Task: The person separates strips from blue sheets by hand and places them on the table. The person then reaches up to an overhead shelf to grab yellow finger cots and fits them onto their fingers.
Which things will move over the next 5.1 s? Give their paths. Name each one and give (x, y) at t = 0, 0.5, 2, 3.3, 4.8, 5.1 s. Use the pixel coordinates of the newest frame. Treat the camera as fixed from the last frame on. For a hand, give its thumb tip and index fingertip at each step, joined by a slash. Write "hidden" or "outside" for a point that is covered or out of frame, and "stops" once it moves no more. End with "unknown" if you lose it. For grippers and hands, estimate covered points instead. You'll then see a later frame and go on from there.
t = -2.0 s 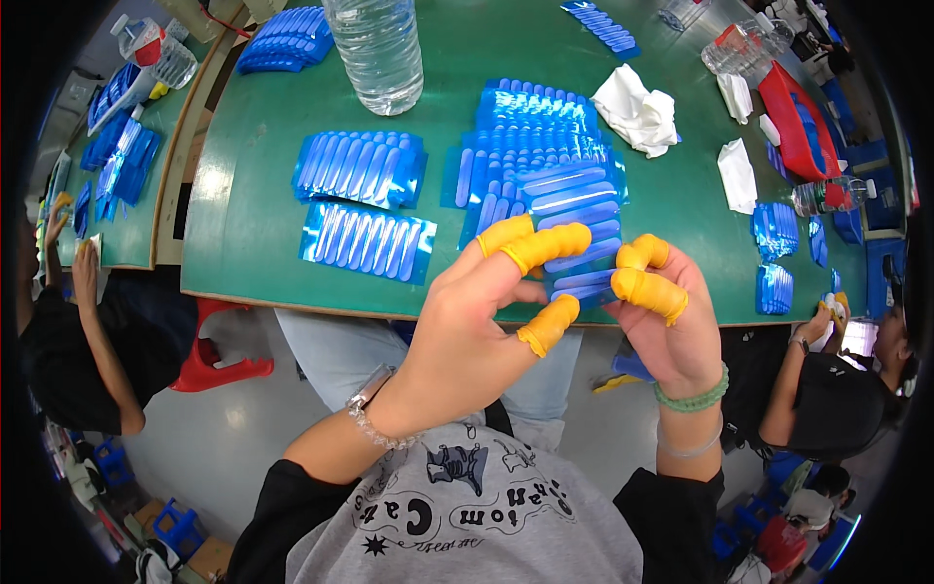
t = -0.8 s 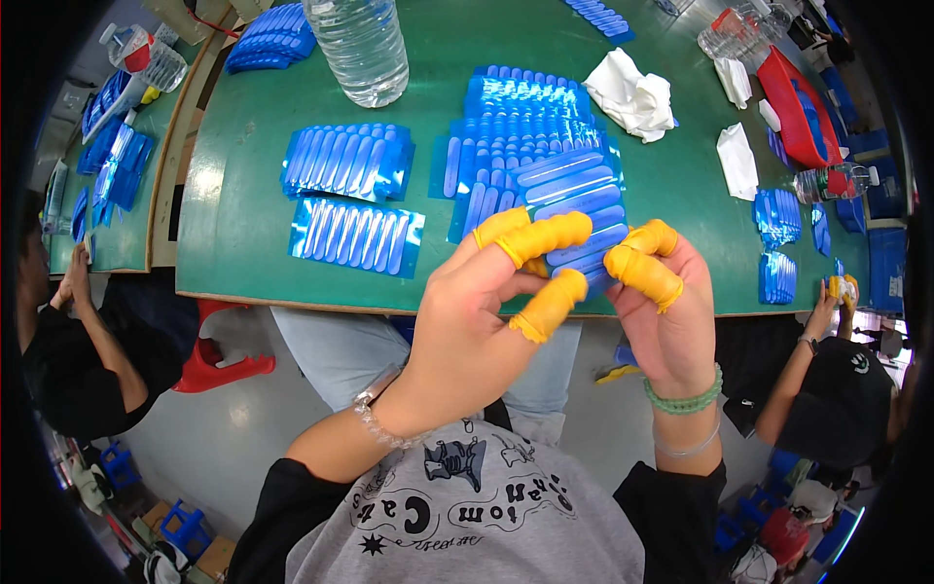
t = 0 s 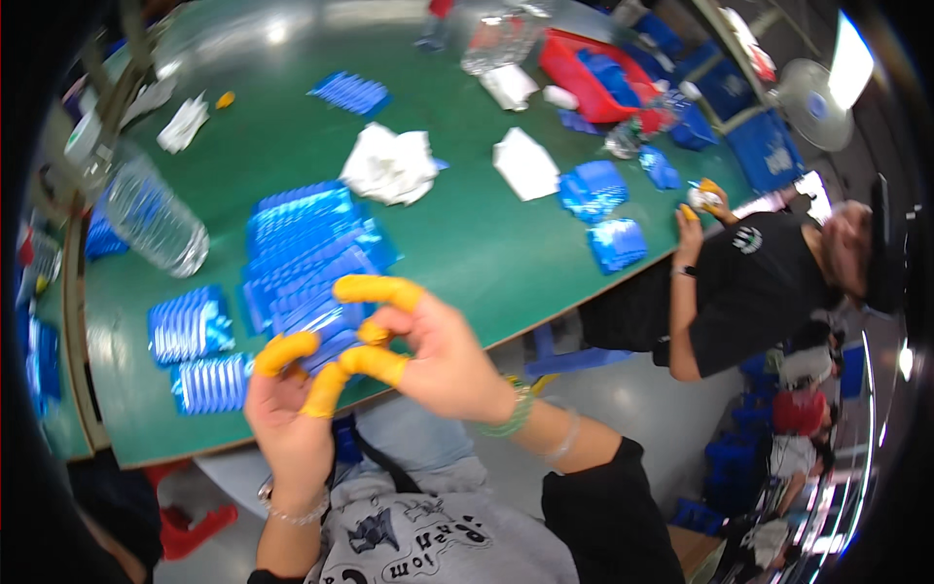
blue sheet of strips: (324, 330) (331, 325) (361, 342) (356, 345) (318, 325) (315, 328)
left hand: (339, 374)/(304, 338) (335, 358)/(285, 309) (363, 376)/(279, 299) (334, 353)/(264, 291) (335, 391)/(320, 353) (337, 387)/(315, 346)
right hand: (355, 369)/(347, 284) (361, 352)/(355, 279) (379, 362)/(383, 284) (365, 349)/(355, 281) (357, 329)/(371, 254) (413, 246)/(433, 193)

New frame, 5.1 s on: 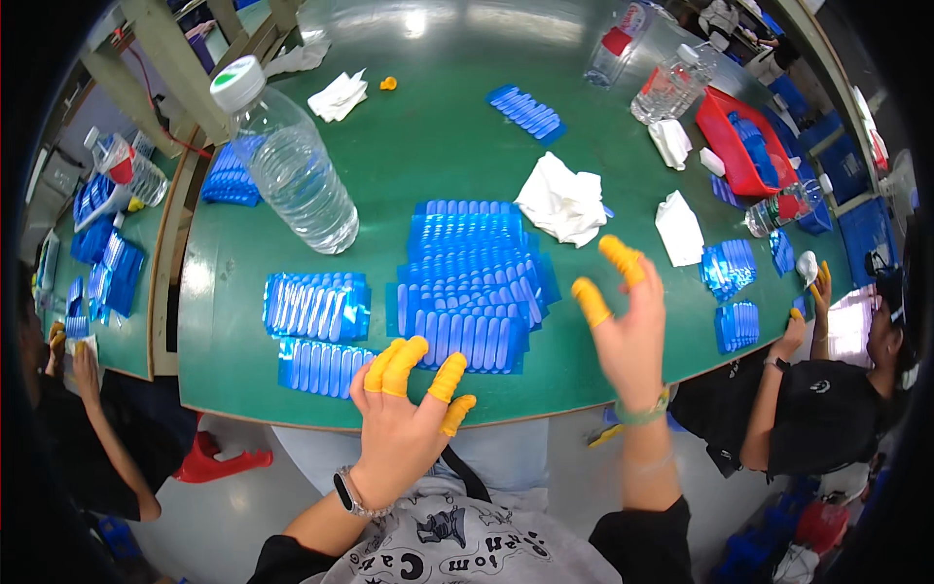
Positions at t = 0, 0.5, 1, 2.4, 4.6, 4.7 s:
blue sheet of strips: (527, 114) (527, 114) (527, 114) (527, 114) (473, 332) (473, 331)
left hand: (462, 403)/(459, 362) (457, 394)/(449, 363) (455, 387)/(451, 360) (582, 419)/(551, 359) (498, 351)/(442, 272) (500, 350)/(444, 270)
right hand: (579, 292)/(610, 246) (601, 151)/(608, 137) (586, 162)/(592, 144) (622, 348)/(657, 302) (506, 353)/(513, 278) (508, 355)/(516, 279)

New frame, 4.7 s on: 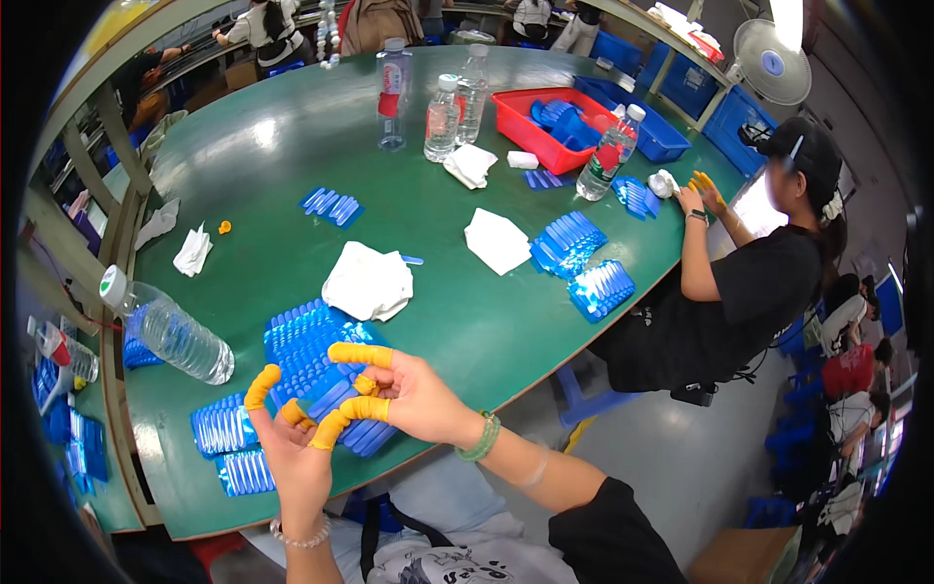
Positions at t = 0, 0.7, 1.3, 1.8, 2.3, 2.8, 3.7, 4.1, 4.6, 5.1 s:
blue sheet of strips: (347, 406) (357, 430) (365, 435) (345, 447) (351, 455) (337, 425) stops
partly filled blue sheet of strips: (333, 206) (333, 206) (333, 206) (333, 206) (333, 206) (333, 206) (333, 206) (335, 214) (406, 247) (413, 248)
left hand: (342, 412)/(280, 368) (333, 429)/(273, 391) (342, 450)/(277, 407) (329, 463)/(267, 412) (335, 478)/(282, 441) (352, 467)/(338, 443) (325, 253)/(322, 222) (325, 210)/(305, 202) (405, 251)/(376, 234) (406, 216)/(385, 218)
right hand: (351, 413)/(335, 354) (338, 417)/(321, 364) (356, 441)/(337, 361) (367, 461)/(333, 394) (378, 453)/(369, 398) (376, 413)/(389, 354) (436, 266)/(433, 263) (466, 276)/(464, 256) (432, 258)/(447, 225) (427, 264)/(432, 229)

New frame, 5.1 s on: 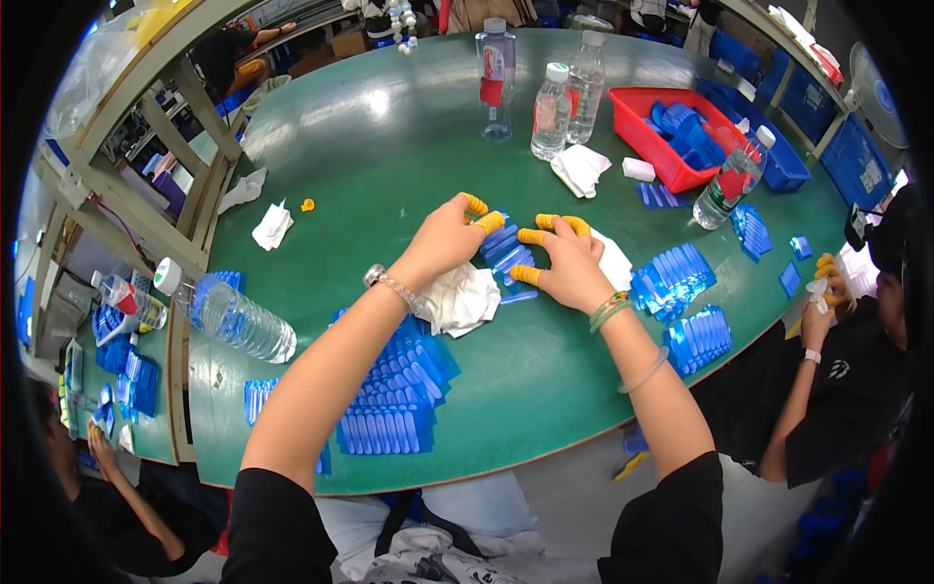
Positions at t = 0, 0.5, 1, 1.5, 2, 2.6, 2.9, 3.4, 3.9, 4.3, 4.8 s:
partly filled blue sheet of strips: (506, 254) (510, 228) (494, 293) (417, 378) (395, 403) (399, 400) (396, 402) (396, 400) (399, 398) (402, 403) (394, 399)
left hand: (500, 221)/(480, 217) (495, 201)/(491, 178) (458, 271)/(456, 241) (390, 366)/(393, 342) (391, 437)/(370, 382) (386, 438)/(370, 385) (385, 441)/(365, 385) (383, 436)/(366, 386) (380, 419)/(373, 384) (382, 423)/(371, 391) (373, 412)/(341, 368)
right hand: (517, 276)/(530, 237) (522, 252)/(529, 218) (540, 298)/(534, 272) (422, 383)/(420, 338) (403, 411)/(398, 379) (411, 398)/(419, 385) (403, 408)/(415, 392) (399, 405)/(411, 387) (414, 393)/(419, 363) (400, 410)/(404, 341) (416, 400)/(419, 371)

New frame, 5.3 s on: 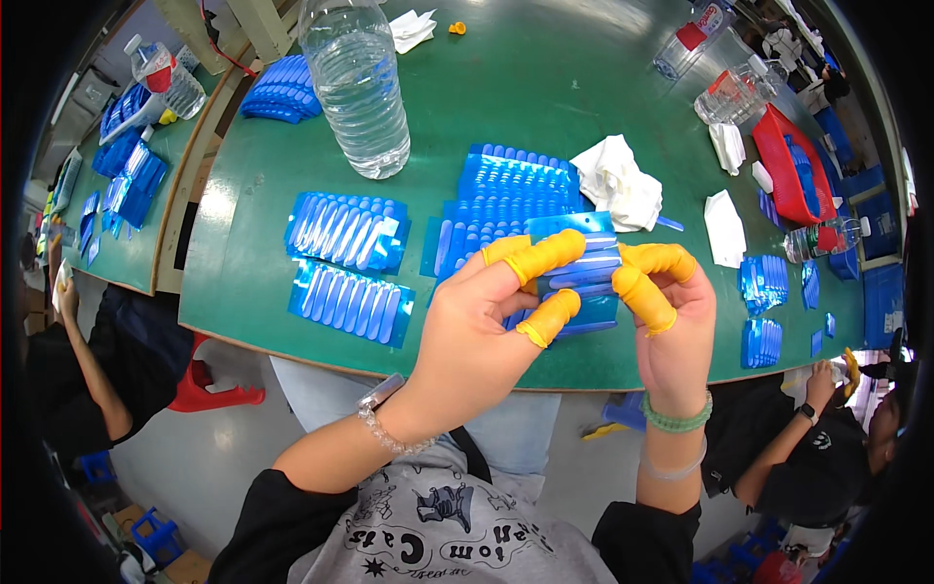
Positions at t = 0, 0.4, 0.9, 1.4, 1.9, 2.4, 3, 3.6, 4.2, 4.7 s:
partly filled blue sheet of strips: (578, 272) (580, 271) (583, 272) (585, 271) (588, 268) (584, 272) (582, 271) (592, 284) (603, 273) (587, 273)
left hand: (569, 312)/(569, 245) (575, 319)/(576, 242) (580, 327)/(579, 244) (580, 326)/(578, 244) (572, 298)/(572, 241) (567, 304)/(566, 241) (586, 302)/(529, 195) (577, 290)/(534, 191) (579, 321)/(549, 209) (572, 311)/(571, 231)

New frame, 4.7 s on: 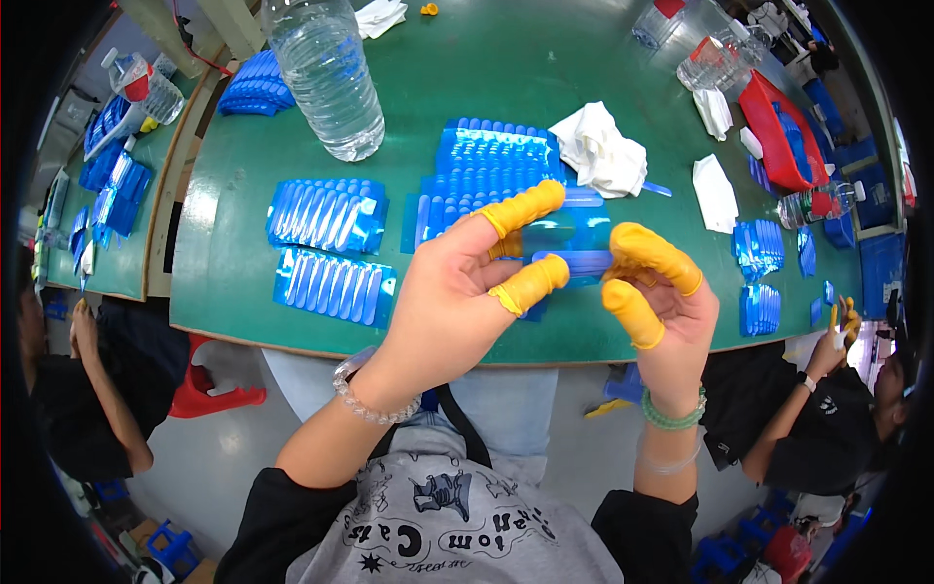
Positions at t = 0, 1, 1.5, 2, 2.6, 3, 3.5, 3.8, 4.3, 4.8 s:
partly filled blue sheet of strips: (568, 237) (583, 274) (582, 257) (583, 253) (579, 253) (571, 253) (570, 250) (573, 247) (575, 235) (585, 227)
left hand: (554, 277)/(548, 194) (574, 324)/(584, 220) (572, 319)/(576, 218) (564, 298)/(573, 224) (558, 293)/(570, 229) (551, 286)/(557, 225) (548, 294)/(550, 226) (546, 298)/(556, 232) (552, 290)/(555, 222) (571, 291)/(537, 178)
right hand: (622, 273)/(638, 215) (624, 287)/(634, 272) (611, 282)/(621, 266) (605, 282)/(612, 267) (601, 281)/(607, 267) (618, 276)/(623, 253) (605, 272)/(620, 192) (608, 265)/(614, 201) (581, 276)/(615, 182) (591, 260)/(623, 174)

